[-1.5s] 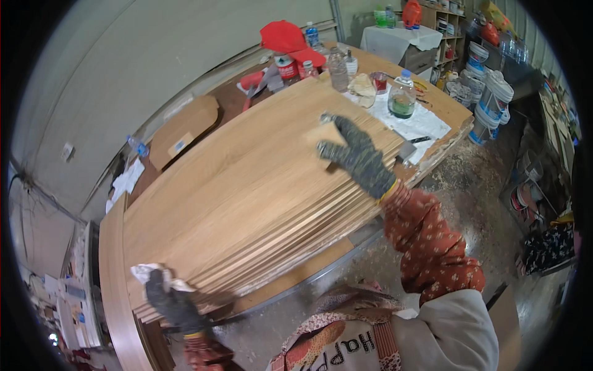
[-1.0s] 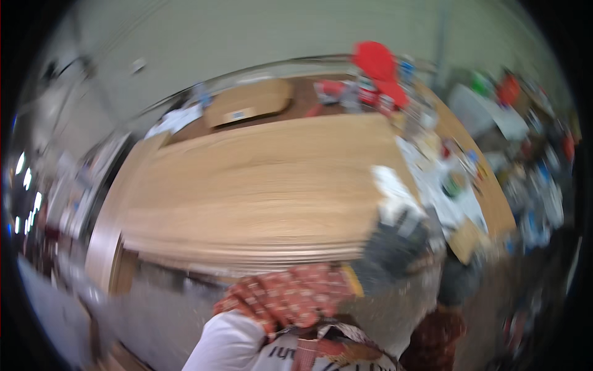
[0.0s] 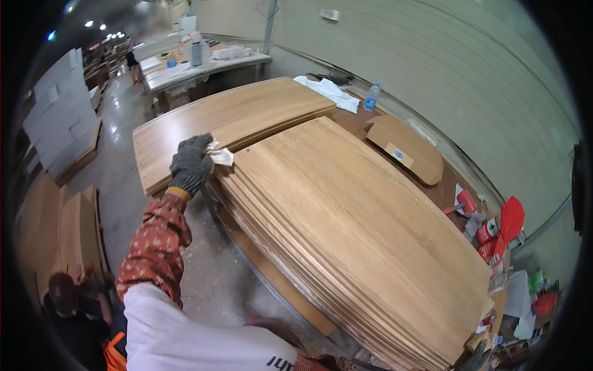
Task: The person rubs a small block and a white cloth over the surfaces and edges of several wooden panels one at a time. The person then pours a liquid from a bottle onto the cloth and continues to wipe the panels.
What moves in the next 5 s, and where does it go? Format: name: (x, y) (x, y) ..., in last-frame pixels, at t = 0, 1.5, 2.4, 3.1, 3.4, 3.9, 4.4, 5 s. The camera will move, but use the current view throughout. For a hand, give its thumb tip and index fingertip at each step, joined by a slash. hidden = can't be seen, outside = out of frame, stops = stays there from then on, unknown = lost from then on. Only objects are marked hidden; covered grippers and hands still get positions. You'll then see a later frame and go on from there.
light oak wooden panel: (366, 213) (363, 249) (365, 292) (370, 292) stops
white wiping cloth: (219, 155) (318, 352) (300, 345) outside outside outside outside outside
small tan sponge block: hidden (461, 247) (443, 340) outside outside outside (464, 340) (460, 336)
left hand: (209, 157)/(208, 136) (316, 352)/(314, 325) (297, 348)/(303, 333) outside outside (217, 370)/(228, 354) (225, 368)/(221, 351) (234, 370)/(224, 349)
right hand: (484, 341)/(487, 338) (469, 249)/(469, 238) (433, 348)/(455, 340) outside outside outside (458, 342)/(478, 330) (426, 360)/(446, 349)

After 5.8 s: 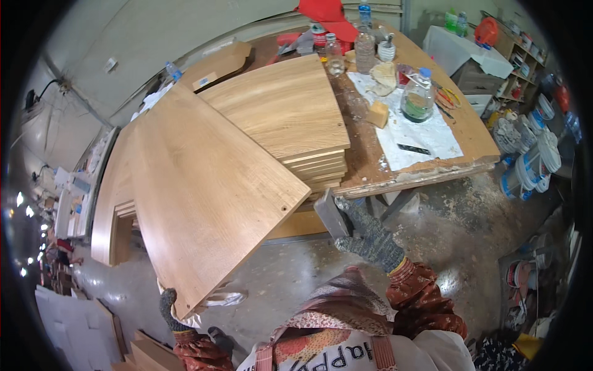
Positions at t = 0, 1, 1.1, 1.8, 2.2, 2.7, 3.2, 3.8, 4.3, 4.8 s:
light oak wooden panel: (204, 181) (207, 134) (208, 135) (223, 124) (227, 115) (216, 116) (213, 154) (205, 160) (201, 160) (200, 181)
white wiping cloth: (208, 304) hidden hidden hidden hidden hidden (230, 287) (243, 297) (251, 297) (213, 314)
small tan sponge block: (377, 114) (377, 114) (377, 114) (377, 114) (377, 114) (377, 114) (377, 114) (371, 100) (364, 86) (259, 181)
gray sanding block: (332, 214) (220, 242) (219, 252) hidden hidden (341, 174) (442, 138) (378, 148) stops
left hand: (169, 291)/(166, 267) (194, 230)/(206, 222) (193, 230)/(205, 222) (210, 218)/(224, 210) (230, 204)/(243, 198) (236, 206)/(246, 198) (188, 283)/(194, 269) (210, 300)/(207, 293) (229, 289)/(223, 283) (181, 281)/(169, 264)
right hand: (334, 241)/(340, 194) (248, 247)/(244, 230) (237, 253)/(232, 240) (233, 313)/(245, 300) (256, 295)/(272, 280) (338, 204)/(344, 178) (430, 161)/(447, 135) (375, 125)/(381, 98) (360, 97)/(370, 66) (250, 197)/(258, 153)

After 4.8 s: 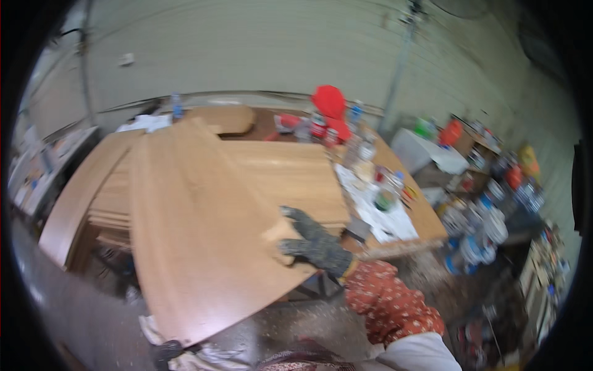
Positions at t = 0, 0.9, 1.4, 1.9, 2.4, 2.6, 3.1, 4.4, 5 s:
light oak wooden panel: (199, 223) (194, 206) (194, 202) (190, 193) (235, 155) (251, 151) (213, 157) (163, 183) (195, 185)
white wiping cloth: (190, 357) (192, 314) (209, 319) hidden hidden hidden hidden (110, 300) (98, 291)
small tan sponge block: (281, 237) (245, 305) (254, 320) (179, 298) (181, 191) (194, 172) (200, 175) (115, 254) (310, 141)
left hand: (159, 317)/(143, 295) (164, 295)/(163, 283) (188, 304)/(187, 292) (144, 276)/(150, 272) (168, 245)/(177, 247) (173, 237)/(183, 241) (120, 246)/(133, 248) (91, 271)/(98, 268) (87, 270)/(85, 272)
right hand: (282, 246)/(283, 214) (247, 315)/(250, 287) (253, 336)/(248, 314) (186, 303)/(184, 273) (187, 213)/(201, 171) (192, 191)/(210, 161) (198, 191)/(208, 179) (129, 255)/(122, 230) (303, 143)/(322, 134)

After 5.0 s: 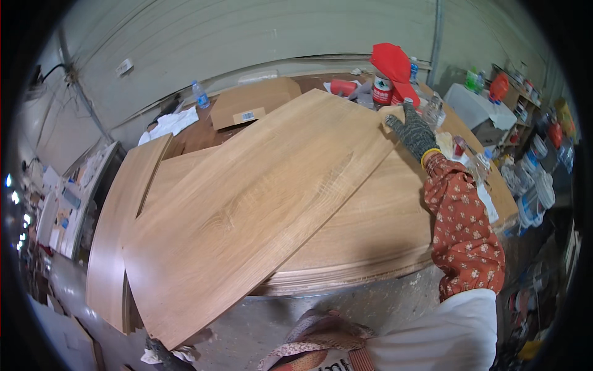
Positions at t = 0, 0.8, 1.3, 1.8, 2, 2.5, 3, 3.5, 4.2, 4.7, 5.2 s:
light oak wooden panel: (259, 199) (274, 212) (271, 219) (241, 234) (243, 234) (234, 250) (300, 234) (298, 229) (346, 213) (361, 204) (433, 210)
white wiping cloth: (176, 354) (144, 326) (154, 310) (176, 309) (163, 315) (124, 324) (217, 306) (239, 300) (275, 301) (282, 300) (407, 255)
small tan sponge block: (391, 119) (431, 144) (474, 213) (221, 315) (145, 321) (285, 295) (353, 277) (457, 254) (425, 240) (468, 215) (464, 197)
left hand: (157, 338)/(154, 337) (131, 311)/(129, 309) (133, 294)/(133, 287) (150, 299)/(136, 287) (149, 299)/(139, 289) (103, 328)/(98, 313) (248, 302)/(225, 278) (261, 301)/(248, 283) (284, 289)/(283, 267) (292, 287)/(292, 269) (427, 259)/(423, 230)
right hand: (387, 123)/(402, 107) (428, 151)/(436, 139) (476, 216)/(483, 207) (226, 322)/(221, 306) (154, 320)/(145, 306) (285, 306)/(290, 288) (353, 290)/(373, 265) (444, 263)/(465, 240) (425, 250)/(441, 226) (462, 224)/(479, 207) (473, 226)/(481, 203)

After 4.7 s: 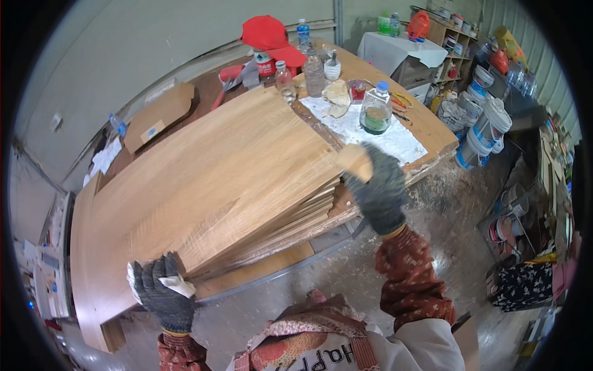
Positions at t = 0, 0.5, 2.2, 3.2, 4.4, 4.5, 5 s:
white wiping cloth: (172, 285) (247, 225) (231, 195) (203, 188) (227, 187) stops
small tan sponge block: (354, 161) (346, 144) stops
thin black blade: (393, 162) (393, 162) (393, 162) (392, 160) (353, 165) (352, 165) (349, 172)
left hand: (171, 272)/(169, 257) (290, 225)/(279, 194) (204, 204)/(194, 179) (253, 188)/(238, 167) (326, 199)/(295, 157) (327, 198)/(297, 158) (320, 153)/(299, 134)
right hand: (349, 174)/(364, 149) (357, 174)/(373, 142) (334, 231)/(324, 207) (393, 163)/(391, 157) (372, 167)/(354, 157) (370, 165)/(353, 156) (369, 169)/(348, 160)

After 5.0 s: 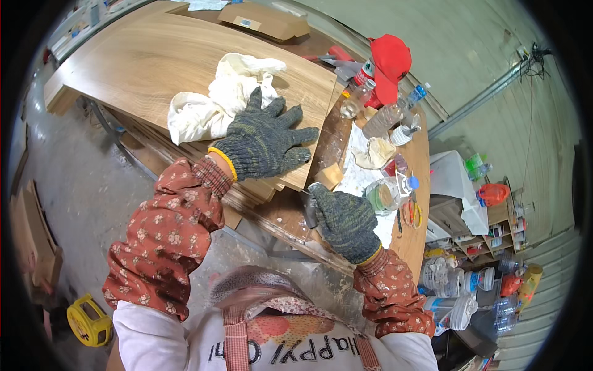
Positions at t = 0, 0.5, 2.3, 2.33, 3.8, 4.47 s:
right hand: (325, 214)/(318, 186) (324, 216)/(315, 193) (319, 215)/(315, 192) (319, 216)/(315, 193) (320, 221)/(314, 205) (314, 208)/(318, 189)

